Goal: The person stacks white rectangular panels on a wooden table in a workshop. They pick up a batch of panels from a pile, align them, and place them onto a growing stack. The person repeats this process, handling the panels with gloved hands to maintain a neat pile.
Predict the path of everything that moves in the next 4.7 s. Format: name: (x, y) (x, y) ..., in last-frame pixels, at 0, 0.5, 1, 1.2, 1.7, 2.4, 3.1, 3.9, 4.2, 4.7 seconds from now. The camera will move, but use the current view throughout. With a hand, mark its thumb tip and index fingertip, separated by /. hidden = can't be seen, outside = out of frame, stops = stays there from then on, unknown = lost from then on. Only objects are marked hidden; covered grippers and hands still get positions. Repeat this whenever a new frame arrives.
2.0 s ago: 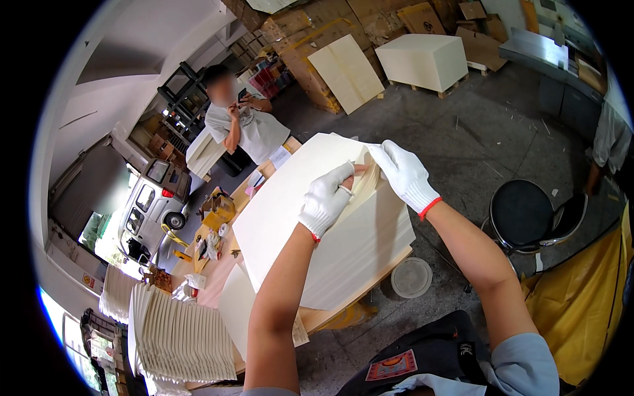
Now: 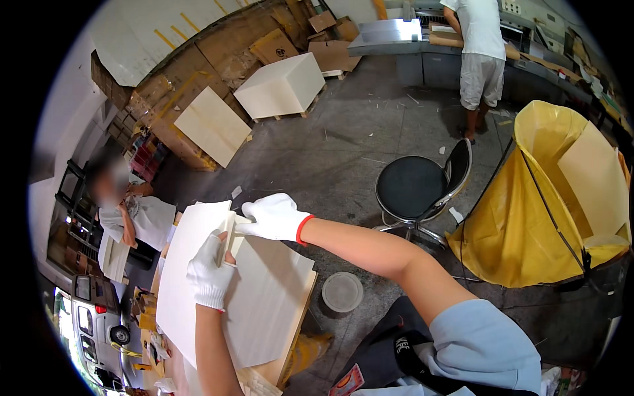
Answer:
left hand: (225, 255)/(222, 232) (228, 242)/(218, 225) (232, 246)/(223, 229) (232, 245)/(223, 228) (226, 245)/(222, 228) (230, 244)/(225, 227) (237, 247)/(231, 231) (230, 248)/(228, 227) (230, 236)/(225, 223) (233, 246)/(225, 230)
right hand: (238, 229)/(259, 221) (226, 220)/(234, 220) (229, 208)/(241, 215) (229, 207)/(241, 215) (229, 210)/(237, 212) (230, 209)/(239, 212) (231, 209)/(242, 213) (242, 229)/(258, 218) (227, 219)/(237, 217) (230, 211)/(236, 214)

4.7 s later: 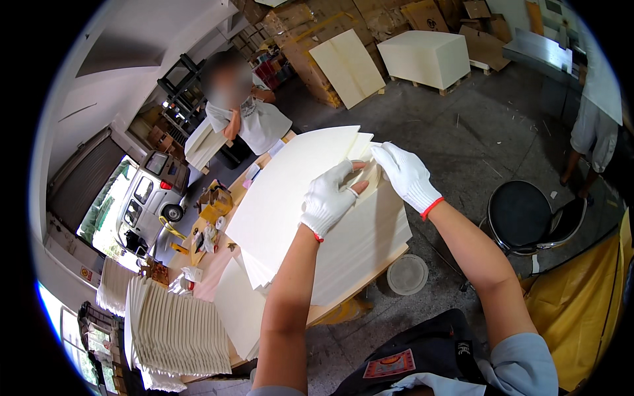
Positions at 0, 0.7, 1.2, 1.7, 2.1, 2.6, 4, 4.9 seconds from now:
batch of white sheets: (291, 193) (291, 193) (292, 192) (292, 192) (290, 194) (289, 201) (200, 299) (242, 305)
left hand: (361, 184)/(359, 165) (361, 180)/(361, 165) (367, 187)/(365, 170) (368, 189)/(368, 172) (362, 185)/(368, 163) (331, 270)/(333, 262) (227, 342)/(223, 337) (251, 351)/(250, 347)
right hand: (376, 149)/(376, 155) (377, 149)/(377, 154) (377, 151)/(378, 154) (378, 150)/(381, 157) (382, 140)/(391, 138) (327, 186)/(326, 183) (242, 315)/(250, 310) (293, 322)/(296, 326)

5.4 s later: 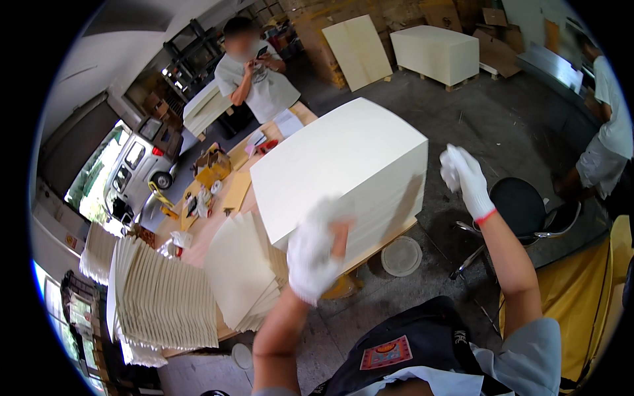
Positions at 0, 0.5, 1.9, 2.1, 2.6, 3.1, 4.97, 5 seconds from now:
batch of white sheets: (335, 161) (318, 152) (317, 158) stops
left hand: (343, 232)/(349, 222) (382, 148)/(378, 140) (384, 141)/(390, 125) (389, 148)/(390, 137) (385, 143)/(391, 132) (395, 153)/(393, 136) stops
right hand: (444, 150)/(442, 159) (401, 125)/(418, 125) (408, 112)/(410, 126) (408, 112)/(409, 123) (407, 113)/(409, 124) (411, 112)/(410, 123) (414, 117)/(413, 132) (414, 117)/(413, 132)

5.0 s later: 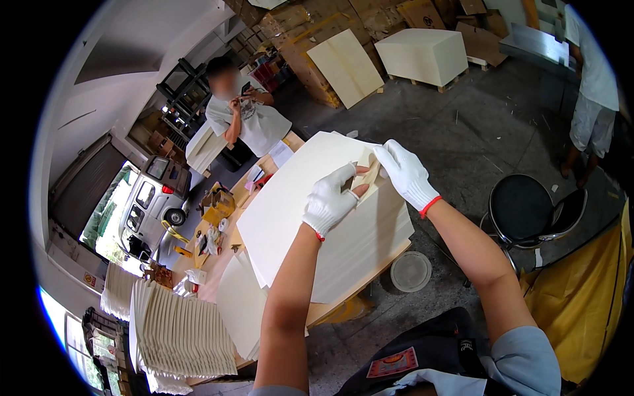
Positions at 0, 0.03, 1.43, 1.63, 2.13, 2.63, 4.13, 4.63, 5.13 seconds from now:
right hand: (378, 148)/(383, 161) (378, 148)/(382, 161) (377, 149)/(384, 164) (377, 149)/(385, 164) (382, 173)/(396, 169) (376, 151)/(381, 161) (378, 151)/(385, 162) (379, 165)/(388, 162) (378, 154)/(389, 169)

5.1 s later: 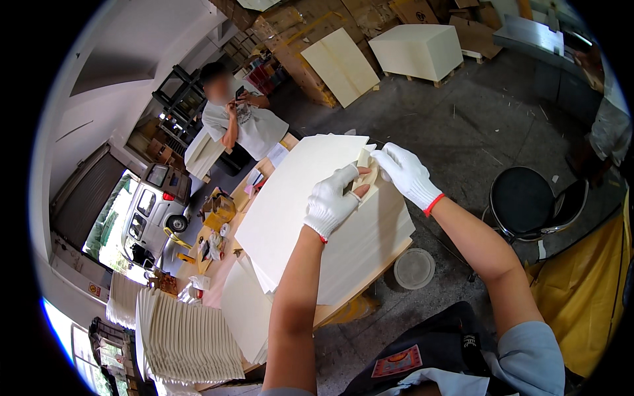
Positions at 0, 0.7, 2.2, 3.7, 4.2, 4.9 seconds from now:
batch of white sheets: (293, 201) (295, 201) (295, 199) (295, 199) (294, 204) (328, 226)
left hand: (364, 188)/(362, 171) (359, 189)/(363, 169) (361, 184)/(363, 169) (367, 190)/(366, 174) (363, 189)/(363, 166) (290, 296)/(314, 277)
right hand: (375, 153)/(387, 168) (380, 175)/(396, 169) (374, 153)/(384, 162) (378, 155)/(388, 170) (373, 151)/(366, 152) (401, 202)/(397, 198)

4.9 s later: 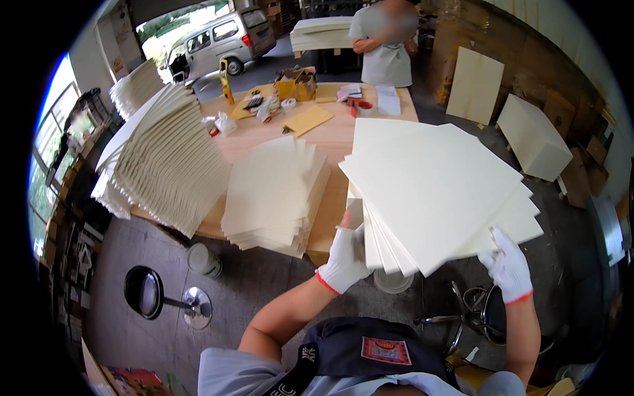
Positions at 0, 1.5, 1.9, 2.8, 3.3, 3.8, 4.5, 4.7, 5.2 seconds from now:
batch of white sheets: (434, 193) (269, 185) (285, 183) stops
batch of white sheets: hidden (421, 170) (421, 170) (416, 158) stops
left hand: (356, 215)/(387, 218) (243, 224)/(251, 222) (380, 281)/(386, 270) (478, 193)/(487, 186) (482, 194)/(489, 179) (481, 196)/(489, 184) (481, 196)/(488, 186) (485, 196)/(490, 186) (482, 200)/(489, 188)
right hand: (497, 232)/(489, 226) (320, 228)/(314, 235) (498, 236)/(489, 239) (509, 181)/(499, 197) stops

